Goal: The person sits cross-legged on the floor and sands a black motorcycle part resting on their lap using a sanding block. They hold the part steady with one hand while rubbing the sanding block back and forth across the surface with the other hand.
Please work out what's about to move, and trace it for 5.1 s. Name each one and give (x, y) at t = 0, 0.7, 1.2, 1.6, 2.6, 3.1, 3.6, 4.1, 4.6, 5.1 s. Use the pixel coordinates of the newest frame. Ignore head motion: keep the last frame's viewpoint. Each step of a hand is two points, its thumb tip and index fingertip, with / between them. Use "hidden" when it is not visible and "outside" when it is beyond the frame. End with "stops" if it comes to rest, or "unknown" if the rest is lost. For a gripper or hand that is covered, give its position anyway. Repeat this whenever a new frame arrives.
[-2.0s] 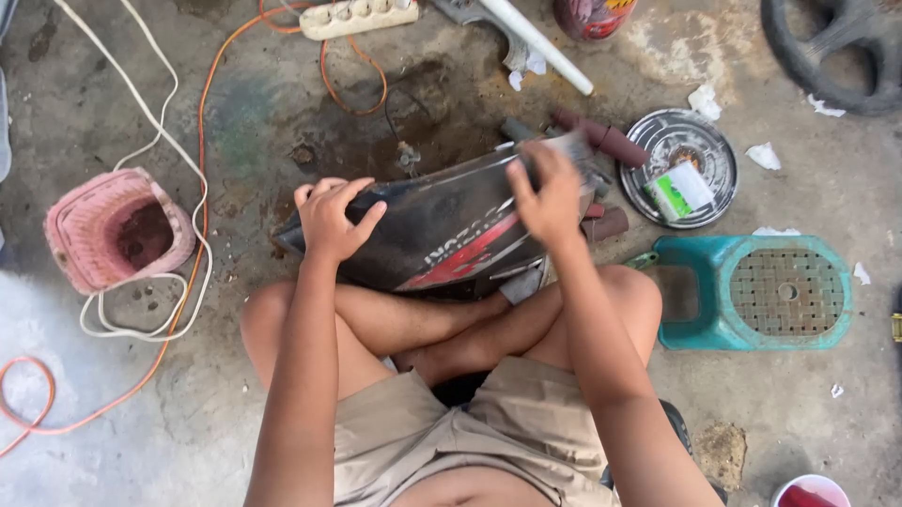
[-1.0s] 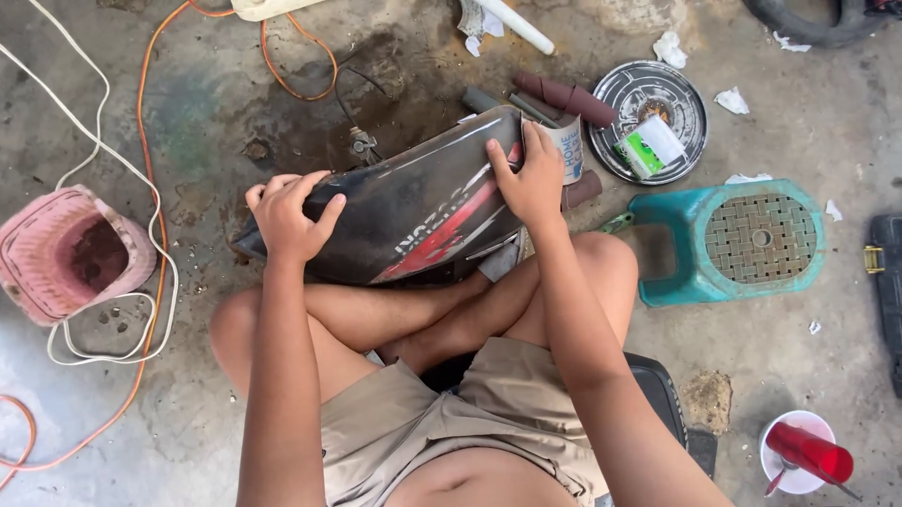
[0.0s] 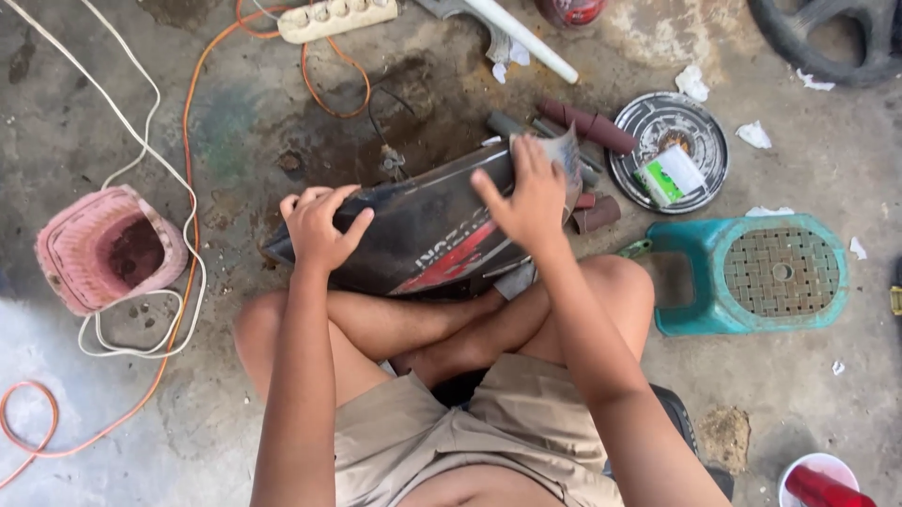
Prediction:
sandpaper sanding block: (554, 158) (557, 164) (561, 155) (558, 168) (559, 168) (561, 162) (563, 164) (561, 157) (568, 171) (565, 159)
right hand: (472, 178)/(516, 139) (483, 177)/(517, 147) (493, 168)/(515, 143) (497, 175)/(517, 153) (492, 176)/(522, 140) (492, 168)/(522, 137) (493, 180)/(524, 142) (491, 165)/(521, 136) (494, 174)/(525, 144) (495, 155)/(520, 135)

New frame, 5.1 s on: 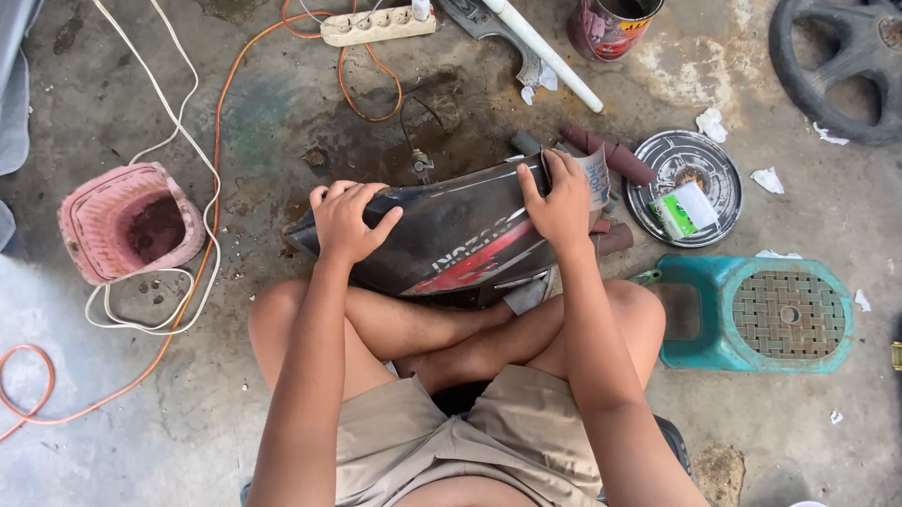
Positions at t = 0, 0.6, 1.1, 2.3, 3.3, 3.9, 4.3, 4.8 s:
sandpaper sanding block: (585, 177) (587, 189) (589, 189) (588, 192) (587, 182) (510, 188) (486, 185) (466, 186)
right hand: (519, 168)/(543, 152) (523, 177)/(551, 159) (520, 180)/(555, 160) (519, 190)/(550, 167) (517, 173)/(551, 153) (447, 218)/(474, 177) (426, 231)/(455, 175) (400, 222)/(436, 171)

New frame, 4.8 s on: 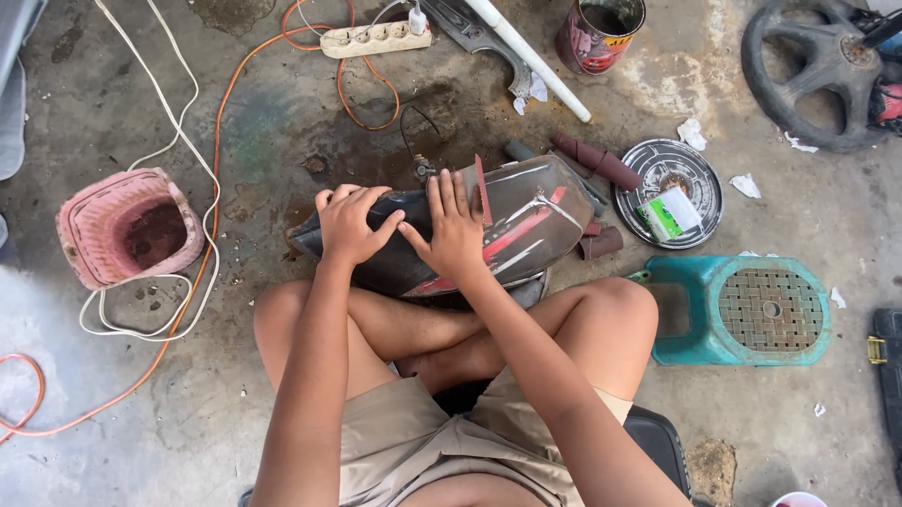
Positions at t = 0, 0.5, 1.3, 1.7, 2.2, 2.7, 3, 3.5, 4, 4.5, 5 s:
black Suzuki motorcycle fuel tank: (445, 230) (445, 232) (443, 233) (440, 235) (441, 235) (435, 238) (439, 238) (436, 235) (438, 237) (441, 236) (437, 247)
sandpaper sanding block: (462, 192) (532, 194) (497, 189) (532, 187) (462, 196) (566, 195) (469, 203) (585, 213) (580, 207) (436, 208) (427, 213)
left hand: (400, 211)/(390, 192) (404, 211)/(390, 193) (399, 208)/(389, 195) (396, 207)/(385, 195) (395, 207)/(387, 194) (396, 203)/(386, 196) (397, 205)/(388, 194) (401, 201)/(386, 193) (402, 203)/(387, 194) (386, 209)/(374, 175) (451, 246)/(437, 216)
right hand: (400, 227)/(433, 179) (465, 216)/(505, 172) (436, 231)/(464, 177) (475, 216)/(505, 168) (408, 238)/(433, 183) (486, 202)/(537, 165) (402, 242)/(439, 186) (519, 206)/(563, 175) (504, 196)/(558, 171) (381, 259)/(408, 194) (411, 255)/(401, 213)

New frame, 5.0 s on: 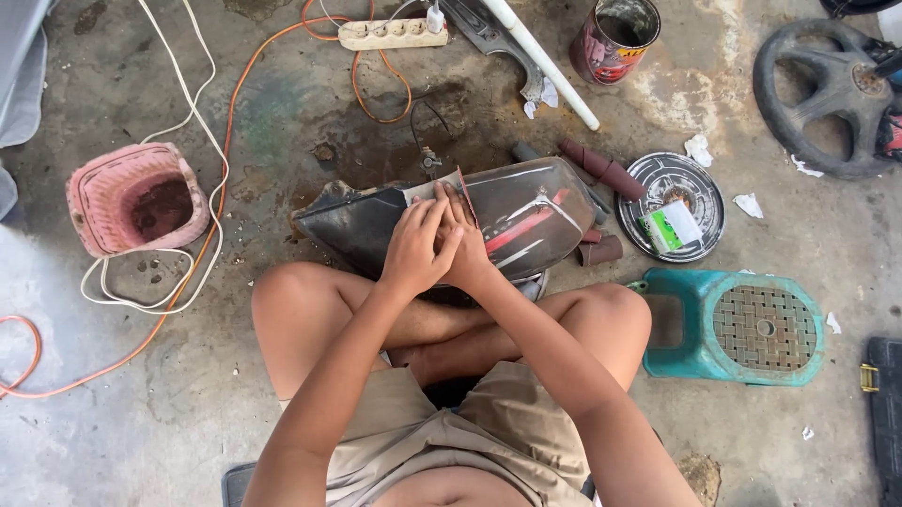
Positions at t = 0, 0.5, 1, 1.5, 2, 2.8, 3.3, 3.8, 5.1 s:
sandpaper sanding block: (440, 197) (431, 196) (434, 205) (396, 200) (378, 200) (410, 202) (402, 198) (365, 185) (367, 196)
left hand: (462, 230)/(450, 200) (486, 213)/(448, 189) (478, 226)/(444, 188) (450, 217)/(417, 185) (419, 215)/(400, 178) (451, 222)/(434, 185) (470, 221)/(418, 181) (428, 201)/(380, 168) (454, 228)/(399, 180)
right hand: (421, 239)/(414, 196) (420, 297)/(423, 270) (465, 285)/(459, 287) (541, 227)/(519, 197) (650, 173)/(618, 162) (664, 185)/(628, 167) (658, 184)/(622, 165) (670, 187)/(626, 164) (555, 142)/(537, 148)

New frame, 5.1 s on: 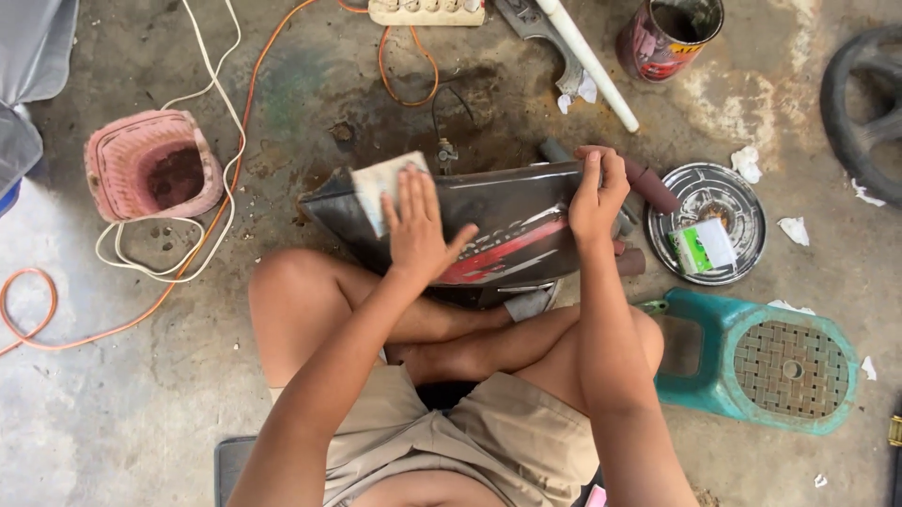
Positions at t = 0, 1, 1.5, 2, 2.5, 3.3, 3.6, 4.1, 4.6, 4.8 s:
sandpaper sanding block: (390, 189) (417, 192) (400, 173) (416, 186) (418, 184) (392, 167) (386, 168) (412, 179) (400, 167) (391, 169)
left hand: (477, 230)/(425, 175) (494, 242)/(446, 184) (474, 219)/(433, 165) (485, 225)/(439, 170) (493, 234)/(439, 176) (469, 209)/(421, 163) (444, 186)/(417, 158) (471, 218)/(439, 167) (467, 197)/(427, 156) (434, 180)/(420, 150)
right hand: (595, 150)/(575, 154) (608, 162)/(585, 152) stops

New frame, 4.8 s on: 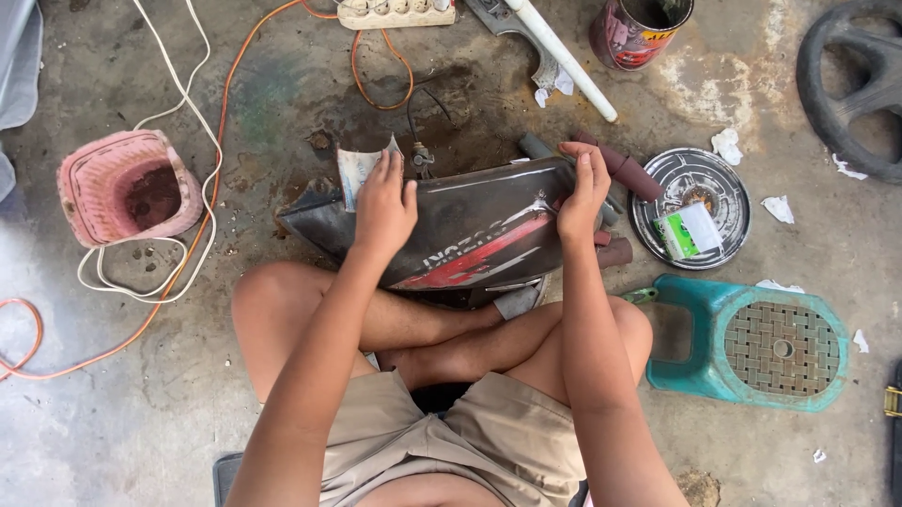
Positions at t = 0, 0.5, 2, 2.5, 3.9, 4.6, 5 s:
left hand: (413, 182)/(398, 151) (431, 192)/(407, 154) (452, 187)/(398, 152) (448, 182)/(391, 147) (461, 192)/(393, 156) (440, 189)/(385, 155) (444, 192)/(381, 158)
right hand: (585, 155)/(562, 148) (596, 153)/(563, 146) (614, 151)/(572, 141) (615, 153)/(570, 144) (614, 154)/(566, 146) (607, 156)/(564, 150) (604, 154)/(563, 149)

